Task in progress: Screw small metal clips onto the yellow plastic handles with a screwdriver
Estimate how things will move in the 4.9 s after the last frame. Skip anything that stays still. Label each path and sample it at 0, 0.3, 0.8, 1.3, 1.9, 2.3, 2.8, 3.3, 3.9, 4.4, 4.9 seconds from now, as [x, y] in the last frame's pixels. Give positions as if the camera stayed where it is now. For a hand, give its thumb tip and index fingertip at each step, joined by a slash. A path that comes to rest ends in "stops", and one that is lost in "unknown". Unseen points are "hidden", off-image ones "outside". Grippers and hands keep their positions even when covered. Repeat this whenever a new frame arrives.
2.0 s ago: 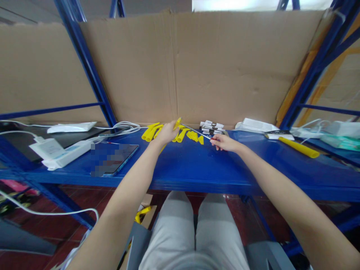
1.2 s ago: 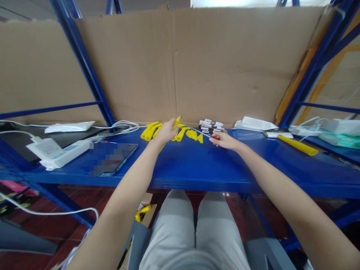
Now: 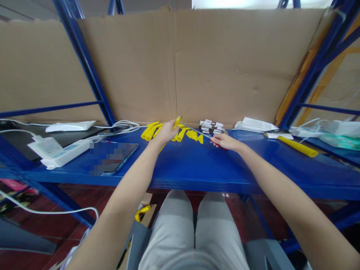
yellow plastic scraper handle: [172, 130] [171, 130] [171, 130] [170, 130] [170, 130] [170, 130] [168, 133] [167, 135] stops
left hand: [177, 126]/[177, 125] [177, 126]/[178, 124] [177, 126]/[178, 123] [176, 126]/[176, 122] [176, 126]/[176, 123] [176, 126]/[176, 124] [176, 126]/[176, 127] [174, 131]/[175, 133] [175, 134]/[176, 137] stops

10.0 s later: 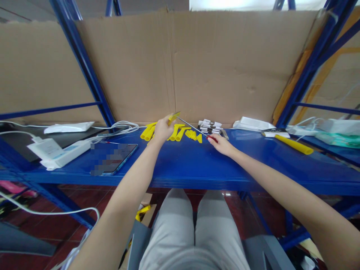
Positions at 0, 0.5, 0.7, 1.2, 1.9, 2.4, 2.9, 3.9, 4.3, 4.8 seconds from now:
yellow plastic scraper handle: [168, 124] [168, 124] [169, 124] [169, 124] [168, 125] [169, 124] [168, 124] [169, 125] [167, 130] [168, 131]
left hand: [174, 120]/[174, 116] [174, 121]/[174, 117] [175, 121]/[175, 117] [175, 122]/[175, 117] [175, 122]/[175, 119] [174, 122]/[174, 120] [174, 121]/[173, 120] [175, 123]/[174, 122] [175, 128]/[174, 129] [175, 130]/[173, 132]

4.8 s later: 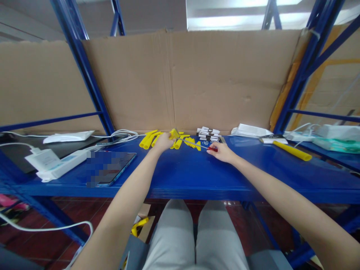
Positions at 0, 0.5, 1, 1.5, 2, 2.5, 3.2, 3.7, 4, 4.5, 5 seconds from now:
red-handled screwdriver: [206, 148] [206, 147] [208, 148] [213, 151] [219, 153] stops
right hand: [208, 151]/[209, 151] [208, 151]/[210, 152] [209, 151]/[211, 153] [215, 153]/[216, 154] [222, 155]/[222, 156] [219, 155]/[220, 154] [194, 152]/[194, 150] [188, 151]/[188, 152] stops

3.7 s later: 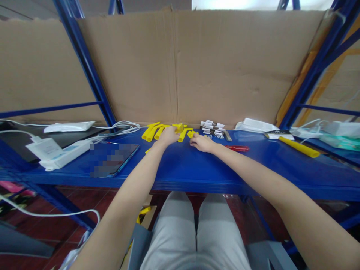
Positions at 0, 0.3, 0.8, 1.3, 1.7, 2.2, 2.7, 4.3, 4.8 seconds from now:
yellow plastic scraper handle: [172, 133] [172, 133] [171, 134] [171, 133] [171, 134] [172, 134] [192, 138] [182, 127] [178, 134]
left hand: [178, 133]/[177, 133] [178, 133]/[177, 133] [178, 133]/[178, 133] [178, 133]/[178, 133] [179, 133]/[178, 132] [179, 134]/[179, 133] [203, 128]/[205, 127] [186, 125]/[190, 116] [188, 130]/[191, 123]
right hand: [191, 144]/[191, 145] [191, 143]/[191, 145] [191, 144]/[191, 146] [190, 142]/[191, 145] [218, 131]/[217, 134] [221, 138]/[220, 139] [222, 120]/[217, 127] [216, 137]/[215, 139] [217, 140]/[213, 141]

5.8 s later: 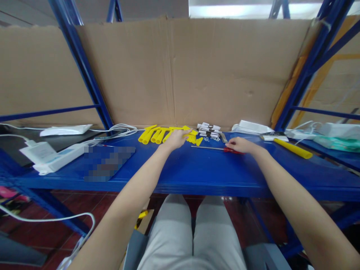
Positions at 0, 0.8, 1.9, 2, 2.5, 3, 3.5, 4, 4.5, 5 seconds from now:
red-handled screwdriver: [222, 149] [221, 149] [221, 142] [221, 142] [221, 142] [219, 141] [219, 138] [220, 137] [220, 133] [218, 136]
left hand: [187, 137]/[192, 129] [184, 137]/[192, 131] [187, 138]/[187, 131] [186, 138]/[187, 131] [187, 139]/[188, 131] [187, 136]/[188, 131] [187, 134]/[187, 130] [186, 134]/[187, 130] [186, 129]/[186, 122] [185, 127]/[187, 119]
right hand: [224, 145]/[227, 151] [219, 151]/[222, 151] [219, 145]/[224, 145] [219, 144]/[224, 145] [219, 145]/[224, 145] [219, 144]/[223, 143] [219, 141]/[222, 140] [221, 138]/[222, 138] [222, 135]/[223, 133] [218, 138]/[218, 142]

